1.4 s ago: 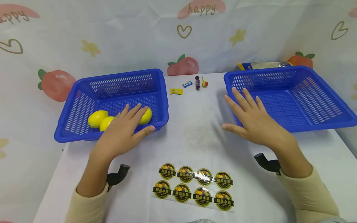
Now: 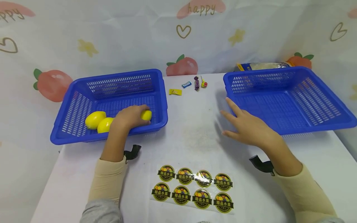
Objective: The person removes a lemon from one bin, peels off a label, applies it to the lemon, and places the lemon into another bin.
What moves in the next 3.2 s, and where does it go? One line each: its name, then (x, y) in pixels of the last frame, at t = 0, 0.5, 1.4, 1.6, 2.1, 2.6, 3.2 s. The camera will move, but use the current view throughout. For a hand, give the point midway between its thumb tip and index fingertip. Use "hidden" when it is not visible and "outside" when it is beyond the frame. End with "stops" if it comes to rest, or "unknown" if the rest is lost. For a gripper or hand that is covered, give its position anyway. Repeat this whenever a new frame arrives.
yellow lemon: (143, 116) (144, 112) (151, 99) (158, 97) (187, 110) (194, 131) (191, 135)
left hand: (148, 116) (145, 109) (154, 96) (161, 95) (190, 112) (197, 130) (195, 147)

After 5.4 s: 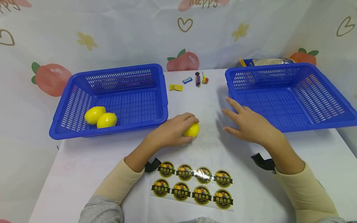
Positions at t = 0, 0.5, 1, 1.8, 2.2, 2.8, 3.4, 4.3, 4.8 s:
sheet of round stickers: (192, 185) (192, 185) (192, 185) (192, 185) (192, 185) (204, 175) (207, 167) stops
round black and gold sticker: (166, 169) (166, 169) (166, 169) (166, 169) (166, 169) (179, 159) (179, 158) stops
left hand: (195, 130) (195, 130) (196, 130) (196, 130) (197, 130) (199, 130) (198, 129) (179, 158) (178, 155)

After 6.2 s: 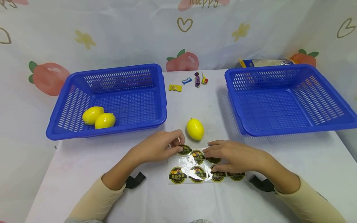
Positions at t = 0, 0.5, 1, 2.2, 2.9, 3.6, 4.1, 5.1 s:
round black and gold sticker: (185, 149) (190, 139) (193, 132) (193, 127) stops
left hand: (180, 149) (186, 139) (189, 132) (191, 126) (191, 126) (191, 125) (190, 122) (186, 125)
right hand: (207, 164) (206, 155) (201, 132) (193, 131) stops

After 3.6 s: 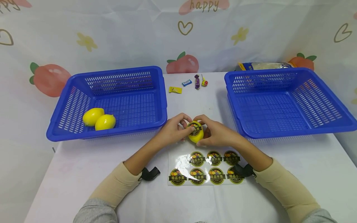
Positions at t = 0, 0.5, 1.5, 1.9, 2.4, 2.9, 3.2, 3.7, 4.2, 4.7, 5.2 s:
right hand: (193, 133) (193, 133) (193, 133) (193, 133) (193, 133) (193, 133) (193, 133) (192, 132) (192, 126) stops

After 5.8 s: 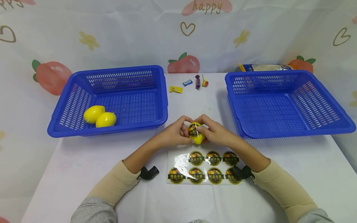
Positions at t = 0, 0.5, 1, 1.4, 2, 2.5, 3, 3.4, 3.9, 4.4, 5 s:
yellow lemon: (196, 133) (196, 133) (195, 134) (195, 134) (196, 133) (197, 133) (196, 133) (196, 133) (200, 127) (216, 106) (242, 76)
round black and gold sticker: (194, 130) (193, 130) (193, 131) (193, 131) (194, 130) (195, 130) (195, 130) (195, 130) (198, 124) (216, 102) (242, 71)
left hand: (191, 132) (191, 132) (191, 133) (191, 133) (191, 133) (191, 132) (181, 121) (170, 109) stops
right hand: (194, 126) (195, 126) (195, 126) (196, 126) (196, 126) (194, 134) (194, 134) (194, 135) (198, 129) (214, 108) (240, 77)

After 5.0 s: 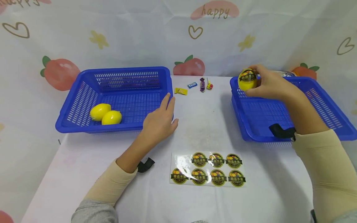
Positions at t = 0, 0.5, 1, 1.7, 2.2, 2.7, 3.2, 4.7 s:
yellow lemon: (248, 81) (249, 89) (243, 97) (243, 100) (242, 99) (243, 100) stops
round black and gold sticker: (248, 76) (248, 85) (243, 94) (243, 97) stops
right hand: (245, 81) (248, 89) (241, 100) (240, 101) (238, 100) (239, 100) (240, 98) (233, 121)

